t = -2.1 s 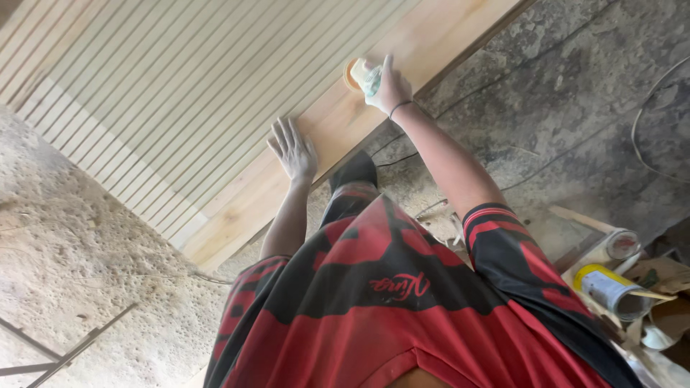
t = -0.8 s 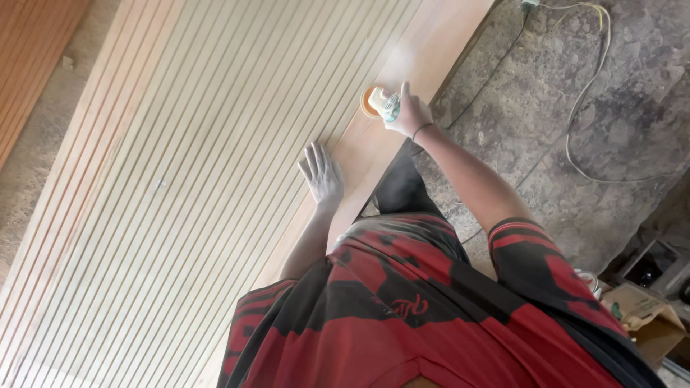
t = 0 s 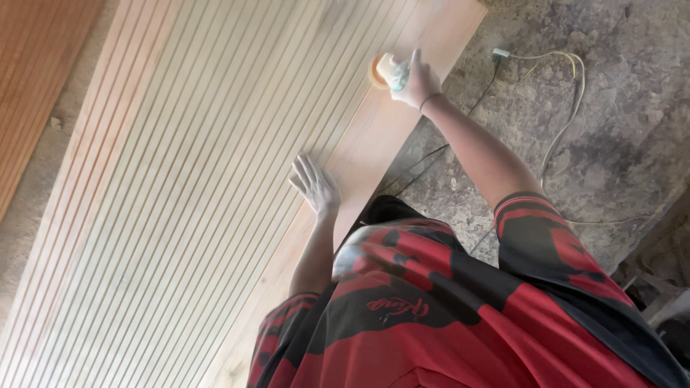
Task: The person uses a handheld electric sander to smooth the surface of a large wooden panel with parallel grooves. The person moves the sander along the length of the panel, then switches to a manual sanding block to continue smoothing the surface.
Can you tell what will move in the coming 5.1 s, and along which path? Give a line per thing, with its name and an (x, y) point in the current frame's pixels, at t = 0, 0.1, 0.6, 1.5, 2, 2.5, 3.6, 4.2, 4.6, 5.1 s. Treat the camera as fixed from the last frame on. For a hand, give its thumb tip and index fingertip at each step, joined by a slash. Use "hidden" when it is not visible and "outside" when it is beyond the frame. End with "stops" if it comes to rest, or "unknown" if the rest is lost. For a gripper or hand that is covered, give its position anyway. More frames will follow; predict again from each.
handheld electric sander with orange disc: (394, 73) (404, 63) (448, 36) (391, 123) (333, 205) (288, 273) outside outside outside outside
left hand: (327, 172)/(306, 158) (331, 177)/(310, 163) (335, 189)/(316, 179) (336, 242)/(318, 235) (355, 384)/outside (363, 384)/outside outside outside outside outside
right hand: (393, 94)/(415, 54) (402, 83)/(427, 42) (439, 52)/(473, 18) (384, 138)/(402, 107) (332, 221)/(334, 185) (295, 284)/(286, 260) outside/(213, 380) outside outside outside

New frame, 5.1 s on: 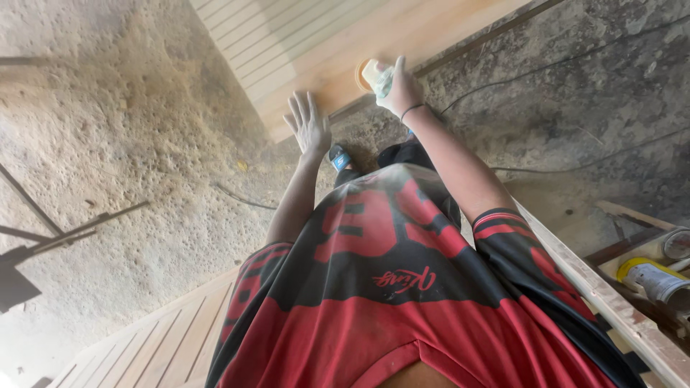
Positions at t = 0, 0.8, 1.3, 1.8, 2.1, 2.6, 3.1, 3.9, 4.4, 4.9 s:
handheld electric sander with orange disc: (379, 79) outside outside outside outside outside outside outside outside outside
left hand: (326, 117)/(307, 95) (426, 31)/(403, 7) outside outside outside outside outside outside outside outside
right hand: (377, 101)/(400, 58) (519, 14)/outside outside outside outside outside outside outside outside outside

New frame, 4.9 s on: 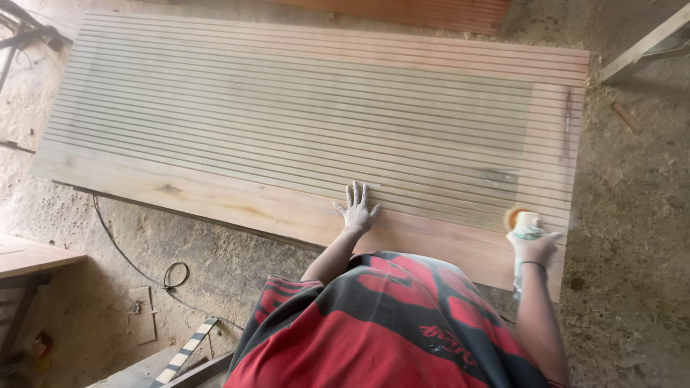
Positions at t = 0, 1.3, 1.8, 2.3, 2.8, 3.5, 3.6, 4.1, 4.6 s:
handheld electric sander with orange disc: (526, 227) (452, 210) (532, 235) (529, 226) (425, 210) (559, 227) (567, 227) (440, 195) (484, 196)
left hand: (381, 204)/(365, 180) (380, 208)/(365, 181) (376, 208)/(360, 181) (375, 207)/(358, 181) (374, 212)/(357, 183) (374, 220)/(359, 183) stops
right hand: (506, 229)/(555, 230) (442, 220)/(474, 206) (518, 237)/(563, 239) (510, 228)/(559, 234) (422, 221)/(451, 201) (538, 231)/(595, 235) (543, 228)/(600, 237) (434, 205)/(470, 191) (473, 205)/(510, 189)

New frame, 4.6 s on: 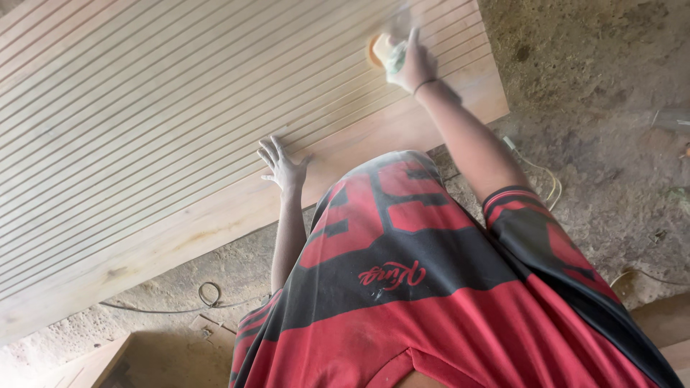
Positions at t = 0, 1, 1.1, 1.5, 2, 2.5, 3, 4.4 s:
handheld electric sander with orange disc: (389, 55) (358, 109) (363, 106) (381, 97) (405, 37) (419, 31) (392, 44) (367, 71)
left hand: (313, 158)/(270, 137) (312, 158)/(269, 137) (312, 157)/(269, 137) (313, 157)/(270, 136) (313, 157)/(270, 136) (312, 156)/(270, 135) (313, 156)/(270, 136) (264, 109)/(241, 87)
right hand: (385, 72)/(409, 28) (356, 127)/(375, 96) (361, 122)/(381, 92) (374, 116)/(399, 85) (395, 54)/(423, 29) (404, 49)/(438, 22) (385, 64)/(415, 22) (363, 85)/(390, 49)

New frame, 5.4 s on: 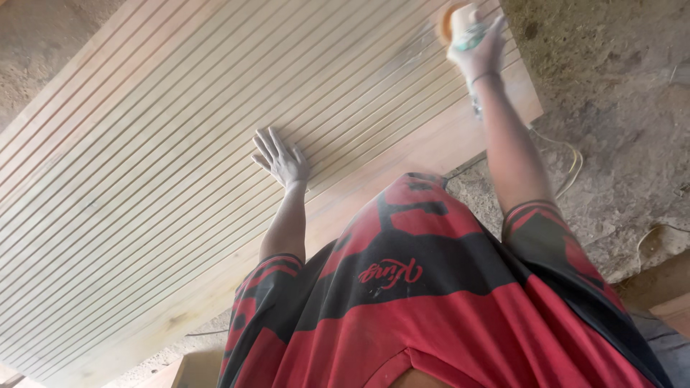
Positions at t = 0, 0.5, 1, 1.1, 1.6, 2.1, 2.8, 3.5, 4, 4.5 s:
handheld electric sander with orange disc: (466, 31) (438, 48) (491, 12) (458, 14) (346, 105) (409, 37) outside (380, 57) outside (343, 57)
right hand: (450, 49)/(489, 19) (426, 65)/(459, 29) (473, 22)/outside (442, 31)/(470, 3) (352, 118)/(359, 75) (403, 60)/(428, 18) (479, 1)/outside (380, 74)/(401, 32) outside (342, 76)/(368, 29)

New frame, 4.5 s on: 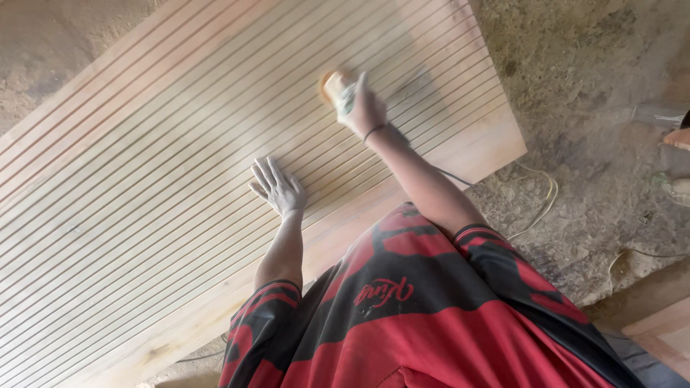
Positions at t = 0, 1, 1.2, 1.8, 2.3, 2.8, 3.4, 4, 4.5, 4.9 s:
handheld electric sander with orange disc: (341, 94) (444, 21) (470, 15) (300, 105) (364, 46) outside (312, 68) (378, 9) outside (335, 22)
right hand: (339, 111)/(366, 69) (429, 39)/(457, 11) (460, 20)/outside (305, 123)/(317, 76) (361, 66)/(386, 22) (443, 7)/outside (309, 85)/(332, 41) (372, 30)/outside outside (335, 0)/(336, 9)

